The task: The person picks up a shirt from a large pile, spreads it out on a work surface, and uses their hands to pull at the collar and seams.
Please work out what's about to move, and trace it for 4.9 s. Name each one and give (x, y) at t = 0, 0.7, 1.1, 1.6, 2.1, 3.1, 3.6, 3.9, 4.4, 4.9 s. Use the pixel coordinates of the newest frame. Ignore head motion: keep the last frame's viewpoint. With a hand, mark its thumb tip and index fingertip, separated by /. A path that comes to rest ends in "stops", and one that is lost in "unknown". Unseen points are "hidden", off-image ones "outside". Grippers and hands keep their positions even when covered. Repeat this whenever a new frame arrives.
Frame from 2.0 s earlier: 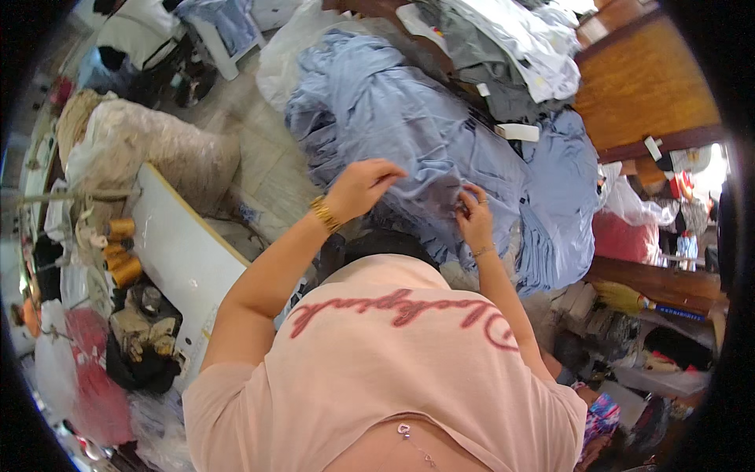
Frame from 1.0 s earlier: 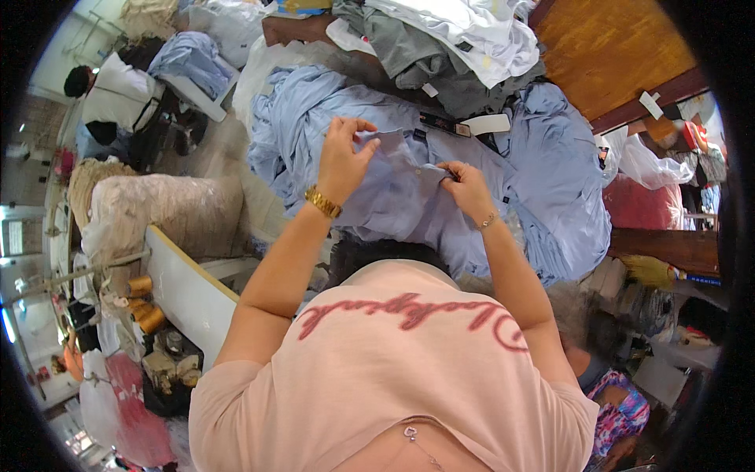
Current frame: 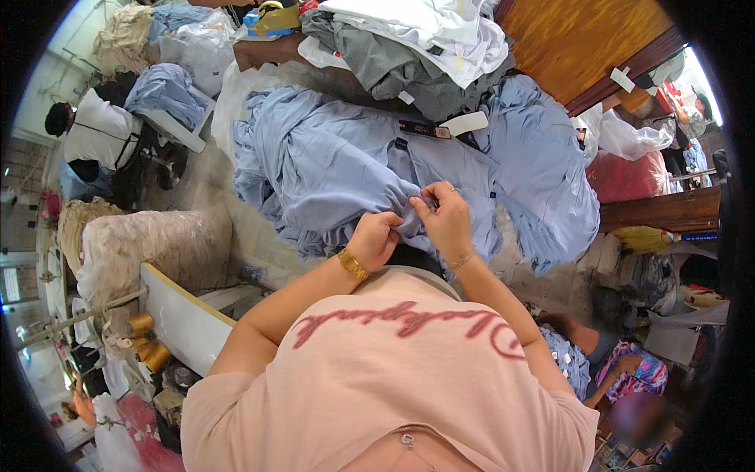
left hand: (399, 214)/(396, 219) (388, 194)/(393, 201) (397, 197)/(397, 197) (391, 204)/(392, 201) (392, 209)/(391, 206) (392, 213)/(393, 201) (399, 206)/(399, 197) (395, 206)/(395, 194) (400, 213)/(397, 195) (401, 209)/(398, 196)
right hand: (415, 199)/(426, 196) (381, 244)/(380, 238) (426, 206)/(423, 198) (413, 206)/(418, 198) (410, 214)/(413, 199) (425, 201)/(428, 196) (418, 203)/(414, 198) (422, 203)/(418, 199) (418, 198)/(419, 193) (420, 202)/(426, 196)

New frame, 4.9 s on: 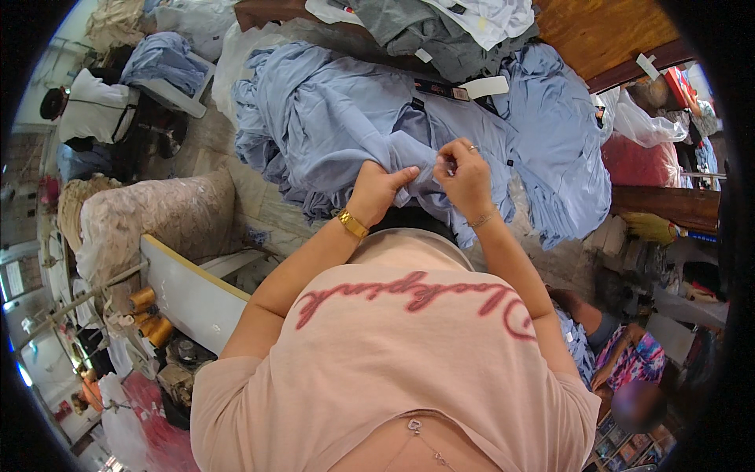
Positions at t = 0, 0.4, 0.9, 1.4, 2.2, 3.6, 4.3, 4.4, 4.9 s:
light blue collared shirt: (357, 130) (359, 131) (360, 130) (359, 130) (358, 130) (380, 142) (382, 144) (382, 145) (375, 135)
small thread snips: (451, 168) (462, 172) (447, 162) (439, 163) (439, 165) (468, 162) (470, 154) (470, 155) (447, 172)
left hand: (417, 171)/(413, 156) (416, 166)/(415, 154) (422, 170)/(413, 147) (422, 174)/(415, 150) (421, 175)/(415, 151) (428, 155)/(438, 129) (422, 156)/(433, 129) (423, 155)/(434, 128) (424, 159)/(428, 125)
right hand: (438, 164)/(444, 158) (448, 160)/(451, 159) (443, 169)/(446, 157) (438, 169)/(441, 162) (438, 170)/(442, 163) (448, 133)/(448, 141) (449, 162)/(448, 135) (451, 164)/(450, 137) (439, 159)/(442, 158)

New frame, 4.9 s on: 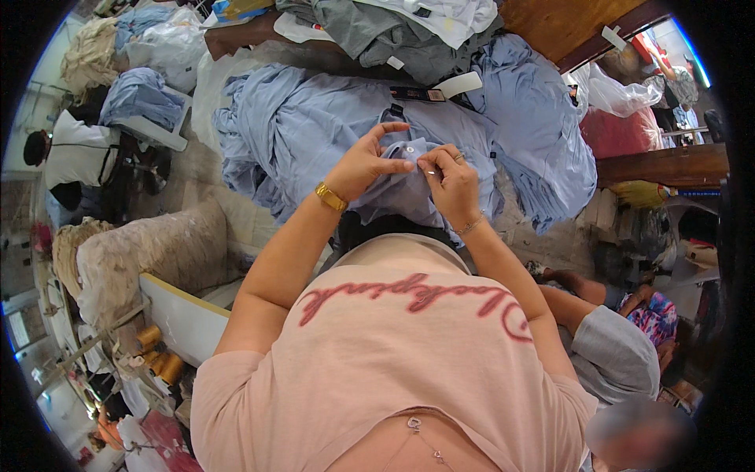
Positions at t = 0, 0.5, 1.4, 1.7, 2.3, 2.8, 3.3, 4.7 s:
small thread snips: (434, 173) (433, 180) (440, 167) (436, 175) (438, 185) (449, 191) (461, 199) (460, 199)
left hand: (410, 164)/(409, 130) (412, 173)/(411, 135) (410, 162)/(412, 144) (415, 165)/(414, 145) (420, 167)/(422, 155) (422, 162)/(424, 158) (421, 163)/(421, 155) (424, 170)/(423, 145)
right hand: (425, 162)/(427, 161) (422, 168)/(425, 165) (429, 163)/(431, 159) (425, 166)/(427, 161) (433, 158)/(428, 162) (436, 154)/(438, 156) (448, 163)/(434, 174) (441, 170)/(441, 188)

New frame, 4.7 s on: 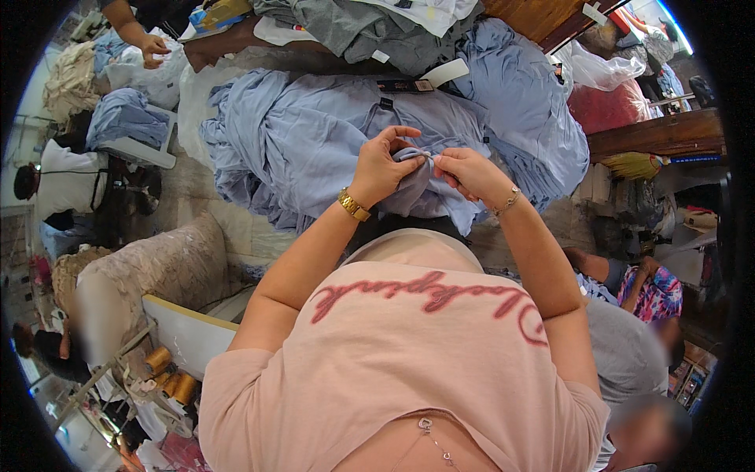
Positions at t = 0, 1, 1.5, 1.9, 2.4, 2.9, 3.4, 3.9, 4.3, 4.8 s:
light blue collared shirt: (356, 147) (360, 149) (317, 161) (317, 161) (317, 161) (336, 148) (349, 140) (343, 148) (336, 146) (338, 142)
small thread snips: (460, 186) (460, 136) (391, 186) (399, 166) (408, 146) (414, 130) (427, 146) (446, 169) (425, 169) (472, 164)
left hand: (421, 161)/(417, 136) (380, 132)/(379, 118) (357, 184)/(362, 179) (234, 356)/(234, 358) (250, 372)/(248, 378) (357, 205)/(366, 201) (404, 140)/(409, 148) (406, 156)/(397, 143) (411, 167)/(400, 148) (404, 163)/(395, 150)
right hand: (438, 159)/(439, 178) (441, 131)/(438, 137) (372, 186)/(365, 180) (374, 158)/(364, 156) (420, 133)/(415, 131) (412, 132)/(410, 126) (432, 207)/(430, 204) (434, 165)/(431, 159) (419, 159)/(423, 153) (457, 155)/(450, 163)

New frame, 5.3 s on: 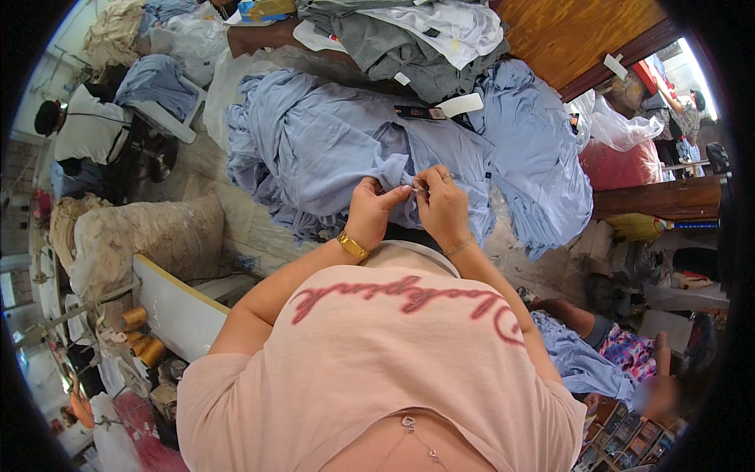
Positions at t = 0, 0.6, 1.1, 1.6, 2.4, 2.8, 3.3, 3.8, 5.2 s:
light blue collared shirt: (344, 147) (345, 149) (346, 151) (372, 161) (375, 164) (373, 162) (379, 82) (432, 57) (571, 321)
left hand: (406, 186)/(398, 173) (410, 193)/(401, 179) (397, 184)/(395, 179) (364, 137)/(373, 138) (318, 165)/(305, 150) (308, 147)/(300, 147) outside (386, 86)/(383, 54) (552, 293)/(549, 291)
right hand: (417, 181)/(422, 178) (421, 198)/(424, 192) (445, 189)/(444, 195) (451, 171)/(452, 153) (446, 236)/(460, 216) (459, 224)/(462, 221) (516, 127)/(523, 107) (545, 14)/outside (562, 351)/(563, 333)

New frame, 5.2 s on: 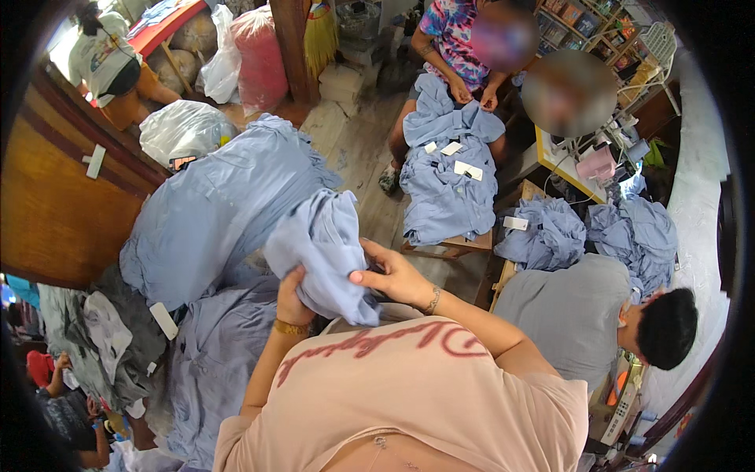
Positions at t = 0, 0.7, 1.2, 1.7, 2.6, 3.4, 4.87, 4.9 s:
light blue collared shirt: (321, 254) (336, 78) (379, 6) outside hidden hidden hidden hidden
small thread snips: hidden (417, 177) hidden hidden hidden hidden (202, 321) (202, 320)
left hand: (298, 266)/(309, 252) (326, 83)/(325, 76) (371, 10)/(370, 7) outside outside (377, 66)/(366, 76) (192, 371)/(187, 368) (189, 373)/(185, 370)
right hand: (354, 277)/(348, 248) (413, 180)/(414, 178) unknown

